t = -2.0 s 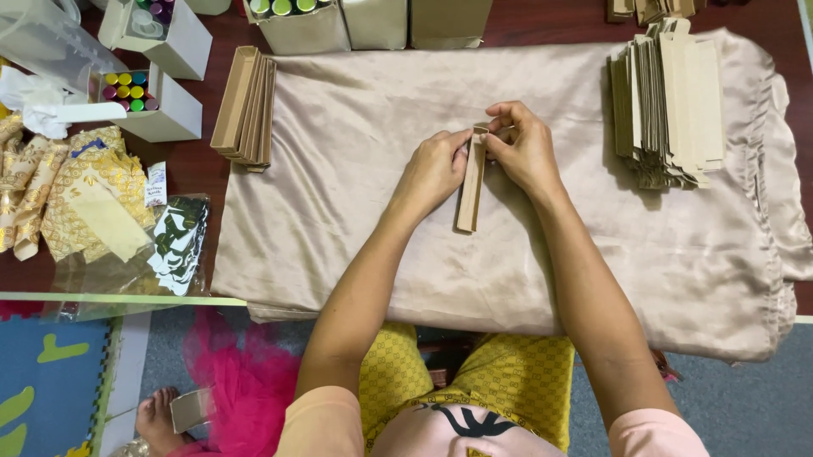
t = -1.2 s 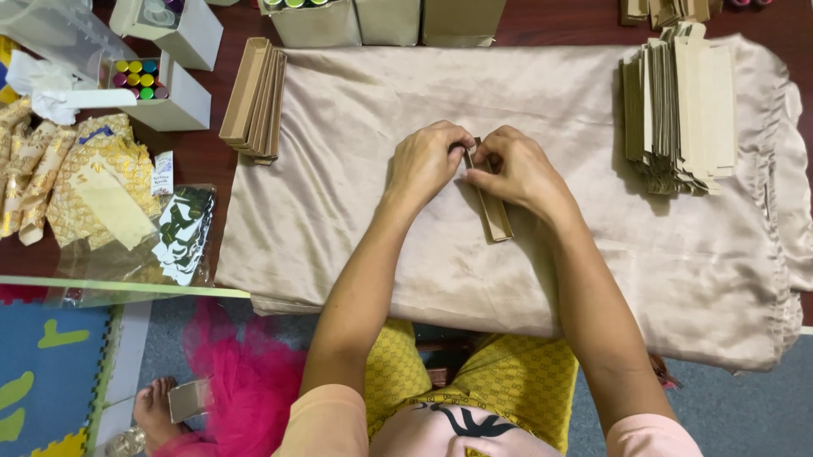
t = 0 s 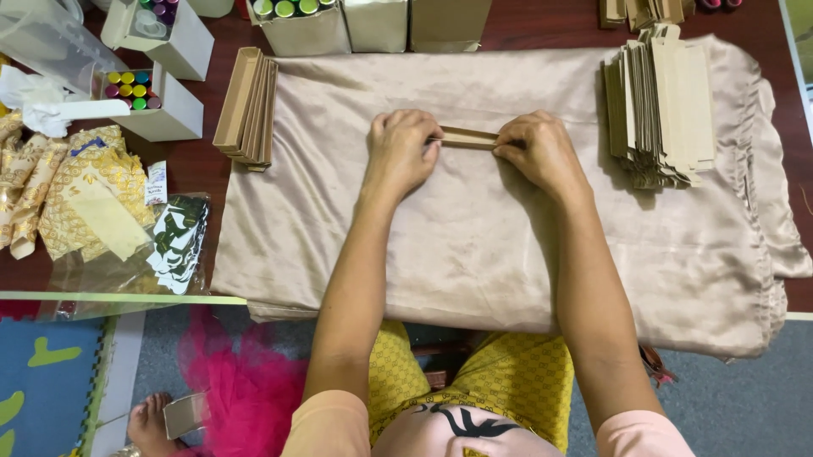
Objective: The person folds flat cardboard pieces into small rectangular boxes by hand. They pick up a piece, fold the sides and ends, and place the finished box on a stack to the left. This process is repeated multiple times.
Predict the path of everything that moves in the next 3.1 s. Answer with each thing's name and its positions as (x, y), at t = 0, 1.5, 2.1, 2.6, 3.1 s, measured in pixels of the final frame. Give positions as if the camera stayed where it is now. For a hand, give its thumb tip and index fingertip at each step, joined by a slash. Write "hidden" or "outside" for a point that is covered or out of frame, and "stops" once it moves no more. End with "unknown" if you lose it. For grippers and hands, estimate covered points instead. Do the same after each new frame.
narrow brown cardboard box: (467, 138) (469, 144) (456, 144) (450, 132) (454, 121)
left hand: (436, 149)/(439, 142) (440, 156)/(439, 151) (436, 147)/(443, 142) (453, 147)/(447, 143) (455, 147)/(451, 142)
right hand: (498, 152)/(498, 145) (496, 156)/(499, 148) (478, 184)/(472, 167) (463, 185)/(468, 161) (482, 151)/(480, 140)

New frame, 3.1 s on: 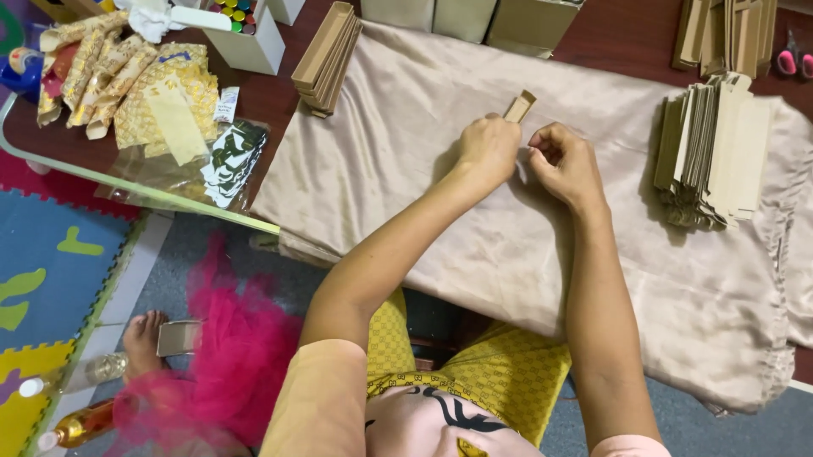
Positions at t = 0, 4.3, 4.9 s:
narrow brown cardboard box: (511, 121) (364, 75) (364, 75)
flat die-cut cardboard piece: (739, 150) (749, 139) (558, 104)
right hand: (531, 153)/(532, 143) (716, 152)/(715, 163) (585, 118)/(579, 118)

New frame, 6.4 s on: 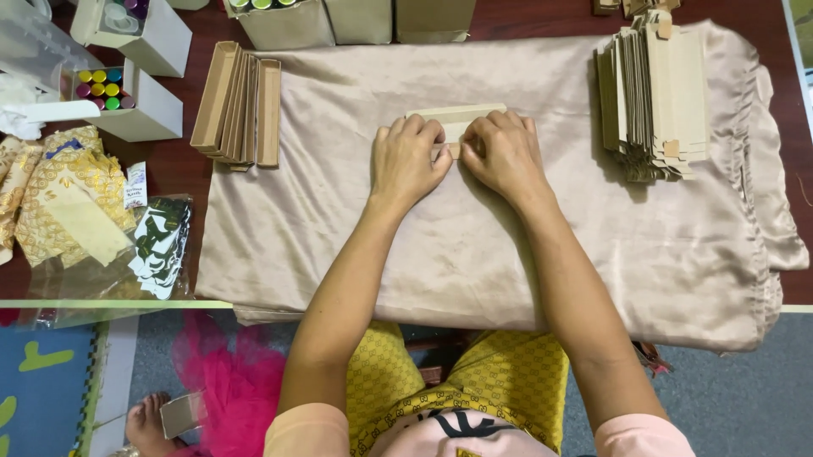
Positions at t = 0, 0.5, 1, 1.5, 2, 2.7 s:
left hand: (446, 152)/(437, 144) (430, 151)/(431, 147) (428, 147)/(423, 101) (439, 141)/(451, 134) (454, 162)/(453, 135) (444, 156)/(450, 128)
right hand: (465, 149)/(470, 141) (483, 140)/(487, 135) (472, 147)/(478, 106) (471, 137)/(466, 132) (477, 137)/(477, 132) (467, 153)/(470, 133)

